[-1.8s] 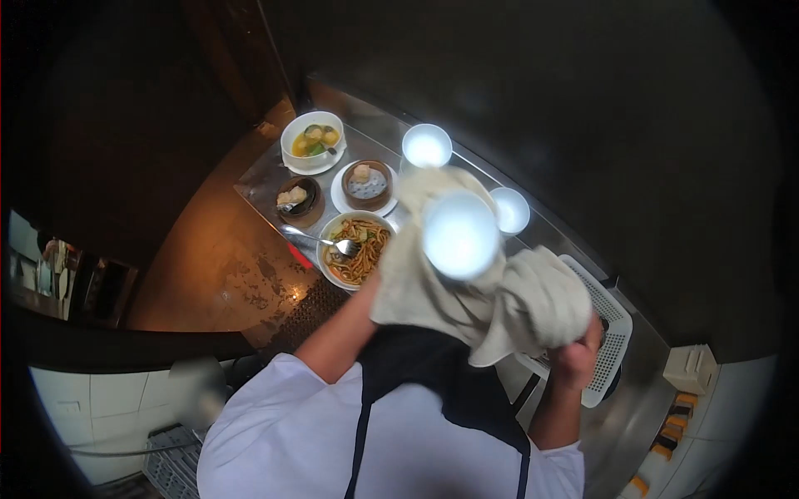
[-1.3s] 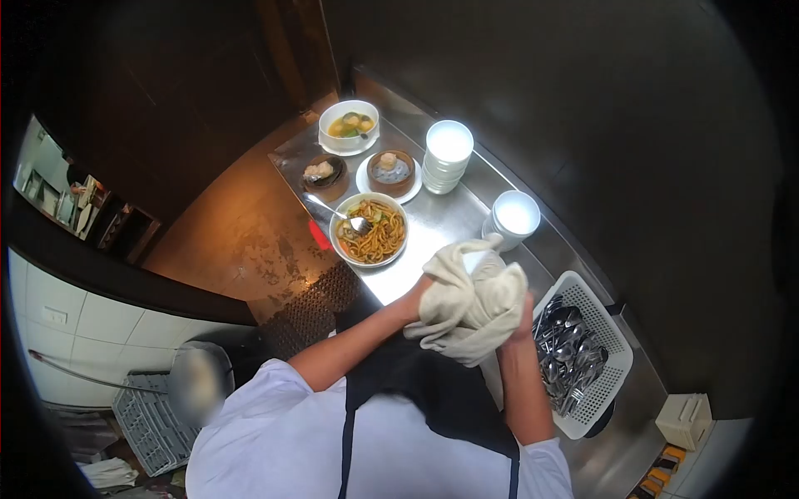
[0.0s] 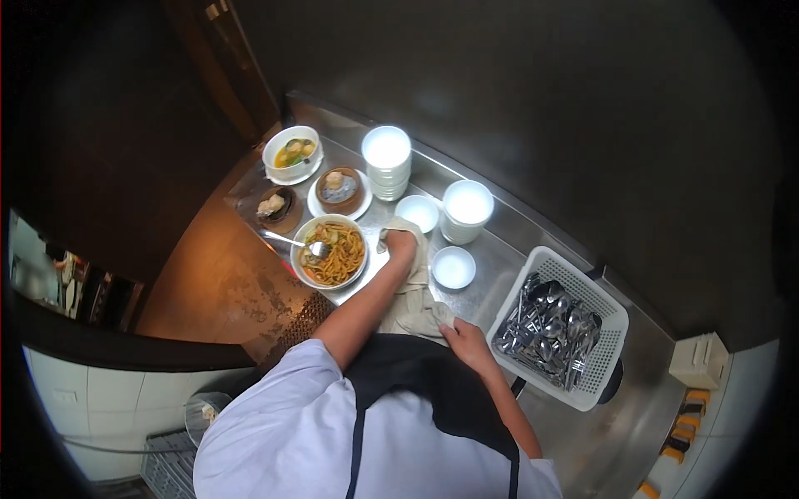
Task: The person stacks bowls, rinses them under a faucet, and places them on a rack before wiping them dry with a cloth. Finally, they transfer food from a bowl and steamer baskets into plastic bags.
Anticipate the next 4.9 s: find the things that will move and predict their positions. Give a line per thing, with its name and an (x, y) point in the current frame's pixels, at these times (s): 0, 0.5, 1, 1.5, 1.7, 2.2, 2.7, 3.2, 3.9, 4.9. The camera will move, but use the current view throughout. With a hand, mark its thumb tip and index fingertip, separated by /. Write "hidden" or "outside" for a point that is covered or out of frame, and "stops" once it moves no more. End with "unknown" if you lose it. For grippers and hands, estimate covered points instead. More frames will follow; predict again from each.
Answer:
left hand: (406, 226)/(404, 224) (415, 252)/(406, 248) (408, 295)/(403, 276) (411, 319)/(421, 295) (413, 317)/(424, 293) (414, 317)/(420, 298) (413, 315)/(420, 298) (409, 304)/(411, 284) (409, 307)/(410, 288) (344, 408)/(352, 385)
right hand: (440, 326)/(448, 331) (444, 348)/(444, 335) (436, 371)/(429, 366) (434, 388)/(430, 388) (427, 385)/(424, 384) (434, 353)/(433, 348) (453, 318)/(452, 313) (450, 316)/(450, 312) (430, 325)/(435, 322) (360, 395)/(359, 388)

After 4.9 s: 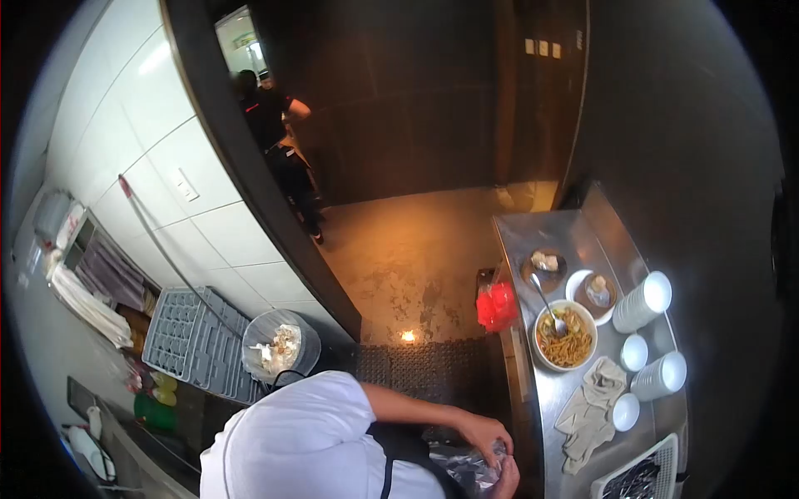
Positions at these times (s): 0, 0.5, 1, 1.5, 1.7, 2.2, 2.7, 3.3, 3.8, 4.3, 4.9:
clear plastic bag: (468, 468) (465, 380) (482, 304) (500, 298) (490, 301) (467, 304) (476, 293) (507, 263) (512, 270) (561, 266) (553, 269)
left hand: (493, 464)/(509, 450) (458, 341)/(456, 338) (439, 280)/(445, 273) (453, 274)/(452, 273) (454, 273)/(449, 272) (482, 282)/(467, 284) (460, 263)/(455, 262) (491, 265)/(491, 263) (552, 322)/(562, 318) (541, 321)/(550, 311) (473, 345)/(476, 336)
right hand: (505, 461)/(500, 454) (523, 393)/(523, 394) (544, 323)/(537, 320) (559, 311)/(554, 319) (552, 304)/(555, 302) (477, 291)/(474, 291) (508, 282)/(507, 287) (552, 296)/(556, 277) (527, 280)/(526, 274) (553, 252)/(555, 244) (540, 256)/(545, 252)

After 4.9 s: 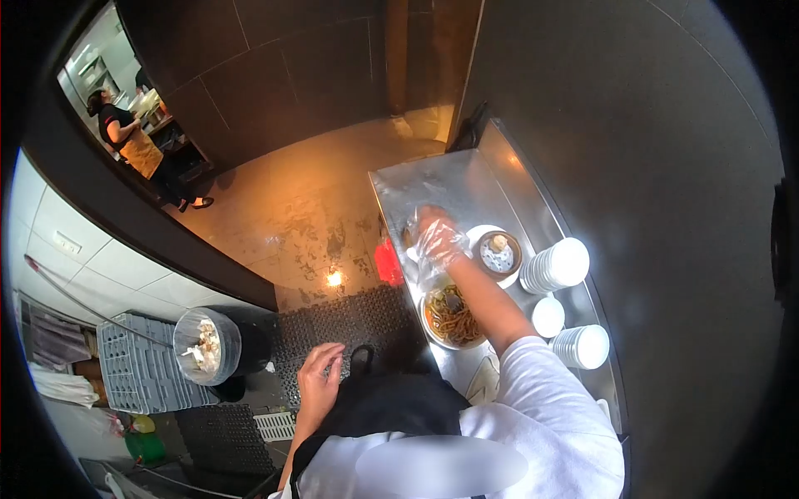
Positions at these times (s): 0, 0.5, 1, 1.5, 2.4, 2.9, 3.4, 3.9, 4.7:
clear plastic bag: (436, 240) (467, 221) (514, 254) (494, 261) (524, 259) (473, 319) (474, 352) (374, 337) (296, 327)
pair of pale dumplings: hidden (441, 207) hidden hidden (513, 241) (465, 308) (470, 327) (378, 320) (305, 313)
single pale dumpling: (498, 242) hidden hidden hidden (514, 229) (467, 285) (475, 308) (361, 303) (284, 301)
left hand: (340, 359)/(341, 349) (340, 353)/(342, 343) (359, 338)/(362, 329) (358, 333)/(363, 323) (379, 331)/(384, 323) (456, 311)/(475, 317) (437, 324)/(436, 319) (245, 283)/(246, 282) (224, 340)/(219, 339)
right hand: (418, 226)/(425, 219) (442, 214)/(438, 203) (502, 233)/(510, 222) (488, 244)/(504, 236) (518, 234)/(522, 228) (485, 286)/(467, 267) (455, 326)/(484, 310) (368, 310)/(362, 293) (285, 296)/(285, 289)

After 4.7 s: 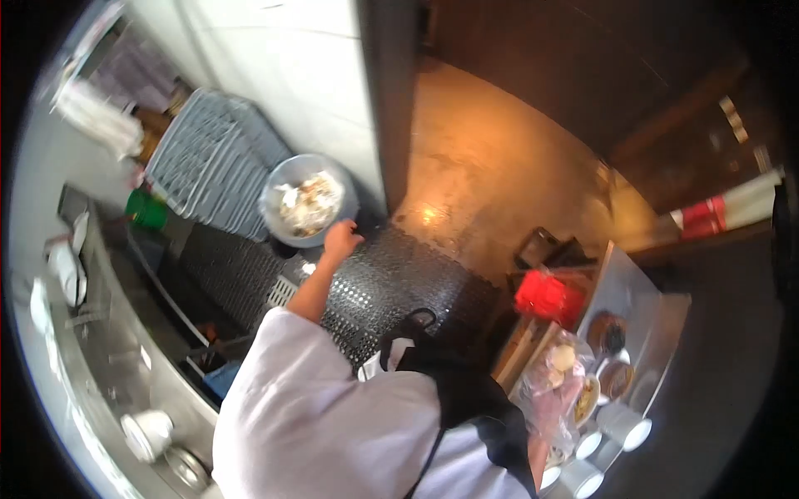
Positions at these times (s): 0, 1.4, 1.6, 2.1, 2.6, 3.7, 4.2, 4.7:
clear plastic bag: (553, 387) (581, 432) (580, 415) (570, 386) (569, 410) (575, 397) (574, 403) (548, 384)
left hand: (362, 238)/(355, 230) (613, 441)/(614, 439) (615, 415)/(617, 411) (608, 373)/(608, 370) (591, 406)/(595, 404) (560, 401)/(556, 399) (555, 396)/(549, 389) (540, 386)/(533, 380)
right hand: (572, 359)/(562, 339) (565, 444)/(567, 429) (560, 421)/(574, 417) (547, 400)/(554, 395) (564, 417)/(571, 413) (639, 461)/(638, 459) (599, 414)/(598, 409) (554, 408)/(557, 401)

